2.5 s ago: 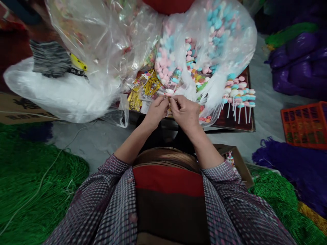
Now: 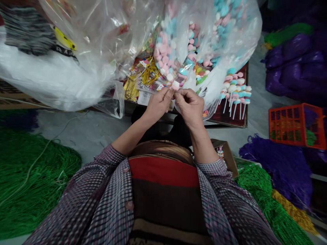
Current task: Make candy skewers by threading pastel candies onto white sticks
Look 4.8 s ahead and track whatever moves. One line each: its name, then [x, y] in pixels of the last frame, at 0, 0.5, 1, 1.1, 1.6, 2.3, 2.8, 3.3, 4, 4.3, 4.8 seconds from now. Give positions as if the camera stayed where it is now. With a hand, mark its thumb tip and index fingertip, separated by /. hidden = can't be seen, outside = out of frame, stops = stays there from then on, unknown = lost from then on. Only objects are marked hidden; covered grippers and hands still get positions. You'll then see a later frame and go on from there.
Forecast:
pastel candy skewer in clear wrapper: [183, 72] [172, 116] [165, 74] [169, 107] [180, 105] [212, 143] hidden hidden hidden hidden hidden
clear printed candy wrapper: hidden hidden hidden hidden hidden hidden hidden hidden [176, 85] [176, 86] [182, 89]
left hand: [175, 91]/[172, 100] [171, 82]/[178, 76] unknown
right hand: [175, 92]/[174, 96] [171, 92]/[171, 96] [178, 82]/[175, 87] [175, 87]/[173, 93] [177, 94]/[178, 98] [211, 135]/[211, 138] [215, 141]/[212, 139] [211, 138]/[208, 137] [183, 78]/[177, 82] [189, 81]/[184, 78] [187, 93]/[189, 84]

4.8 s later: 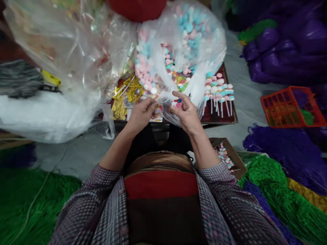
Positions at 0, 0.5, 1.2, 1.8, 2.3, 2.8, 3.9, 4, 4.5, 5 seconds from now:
clear printed candy wrapper: [165, 102] [172, 109] [165, 103] [160, 99] [152, 101] [155, 108] [159, 108] [158, 107] [156, 105] [150, 94]
pastel candy skewer with white bottom candy: hidden hidden hidden [217, 88] [188, 105] [181, 112] [182, 113] [181, 112] [177, 113] [172, 106]
left hand: [160, 102]/[157, 108] [173, 107]/[167, 112] [167, 100]/[161, 106] [152, 93]/[151, 103] [139, 93]/[143, 109] [147, 96]/[145, 108] [151, 100]/[149, 103] [155, 103]/[155, 105] [156, 101]/[156, 101] [130, 101]/[161, 80]
right hand: [168, 106]/[171, 96] [183, 104]/[180, 113] [213, 96]/[214, 96] [216, 101]/[213, 103] [204, 117]/[203, 119] [202, 117]/[201, 121] [202, 120]/[201, 122] [201, 119]/[201, 122] [196, 120]/[196, 123] [187, 121]/[186, 122]

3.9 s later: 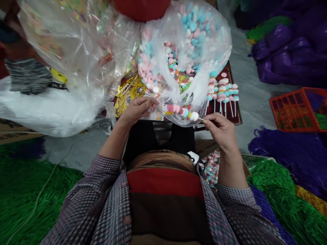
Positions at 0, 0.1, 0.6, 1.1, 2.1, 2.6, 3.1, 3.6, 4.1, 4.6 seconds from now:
clear printed candy wrapper: [159, 107] [159, 106] [157, 104] [149, 92] [151, 77] [156, 86] [152, 83] [155, 98] [150, 98] [155, 101]
pastel candy skewer with white bottom candy: [183, 112] [182, 111] [178, 112] [173, 105] [167, 107] [169, 109] [167, 105] [164, 109] [161, 111] [159, 107]
left hand: [152, 99]/[150, 101] [156, 101]/[156, 104] [157, 100]/[156, 99] [128, 97]/[161, 78] [157, 89]/[167, 85] [164, 91]/[169, 99] [168, 105]/[172, 102] [142, 78]/[155, 84] [153, 84]/[160, 80] [167, 90]/[166, 96]
right hand: [202, 119]/[202, 122] [201, 119]/[202, 122] [197, 120]/[197, 123] [187, 121]/[187, 121] [178, 122]/[174, 123] [180, 122]/[177, 121] [178, 120]/[173, 123] [175, 123]/[175, 125] [175, 124]/[171, 130] [169, 126]/[168, 127]

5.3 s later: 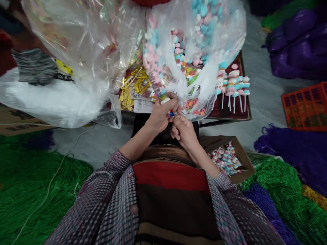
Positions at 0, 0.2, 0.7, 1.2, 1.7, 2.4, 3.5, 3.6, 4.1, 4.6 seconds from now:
clear printed candy wrapper: [161, 94] [164, 92] [170, 83] [171, 89] [166, 86] [179, 93] [108, 76] [109, 75] [111, 72] [112, 74]
pastel candy skewer with white bottom candy: [162, 95] [164, 93] [171, 87] [171, 91] [167, 89] [178, 95] [108, 76] [109, 76] [112, 74] [113, 75]
left hand: [181, 94]/[175, 99] [185, 103]/[182, 102] [177, 103]/[173, 108] [169, 93]/[176, 91] [179, 96]/[179, 105] [171, 108]/[172, 119] [110, 82]/[121, 96] [114, 83]/[122, 95] [118, 84]/[123, 94] [119, 85]/[124, 95]
right hand: [174, 116]/[171, 121] [174, 114]/[175, 125] [180, 113]/[179, 104] [179, 112]/[173, 107] [177, 114]/[175, 120] [168, 102]/[167, 92] [150, 83]/[149, 85] [150, 81]/[149, 83] [142, 77]/[142, 80] [144, 77]/[146, 77]

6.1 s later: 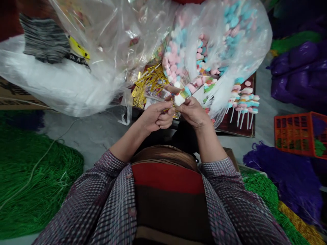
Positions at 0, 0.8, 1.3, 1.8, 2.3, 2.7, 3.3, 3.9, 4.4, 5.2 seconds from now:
clear printed candy wrapper: [191, 89] [182, 78] [197, 82] [186, 86] [180, 122] [193, 104] [204, 114] [201, 121] [224, 141] hidden
pastel candy skewer with white bottom candy: [189, 91] [181, 79] [195, 85] [186, 87] [181, 120] [193, 105] [204, 114] [201, 121] [222, 141] hidden
gold twist tie: [175, 105] [174, 96] [188, 101] [188, 96] [196, 102] [209, 108] hidden hidden hidden hidden
left hand: [171, 102]/[167, 113] [176, 91]/[170, 103] [184, 95]/[181, 115] [176, 86]/[174, 109] [186, 110]/[191, 107] [187, 103]/[193, 118] [196, 122]/[198, 112] [194, 128]/[194, 122] [206, 138]/[201, 135] [203, 134]/[200, 131]
right hand: [174, 107]/[173, 103] [174, 95]/[176, 100] [196, 85]/[189, 90] [187, 95]/[183, 98] [190, 100]/[189, 103] [203, 109]/[197, 107] [224, 121]/[224, 104] [210, 122]/[201, 117] [228, 135]/[215, 129] [237, 146]/[233, 143]

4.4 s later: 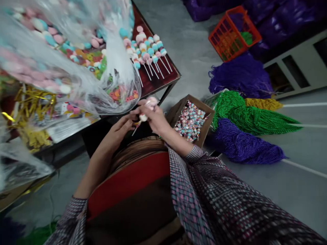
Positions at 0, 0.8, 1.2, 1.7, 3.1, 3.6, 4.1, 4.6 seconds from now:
pastel candy skewer with blue bottom candy: hidden hidden hidden [142, 53] [94, 114] [54, 88] [52, 78] [25, 68]
clear printed candy wrapper: hidden hidden hidden hidden hidden [76, 113] [67, 109] [56, 106]
left hand: [132, 120]/[135, 118] [126, 119]/[130, 116] [124, 120]/[128, 118] [120, 121]/[124, 119] [56, 104]/[82, 100] [73, 107]/[74, 112] [55, 101]/[59, 107] [48, 110]/[64, 103]
right hand: [141, 104]/[138, 103] [176, 97]/[173, 96] [165, 97]/[163, 97] [146, 66]/[151, 67] [111, 125]/[117, 127] [80, 116]/[85, 113] [56, 104]/[74, 104] [49, 104]/[73, 105]

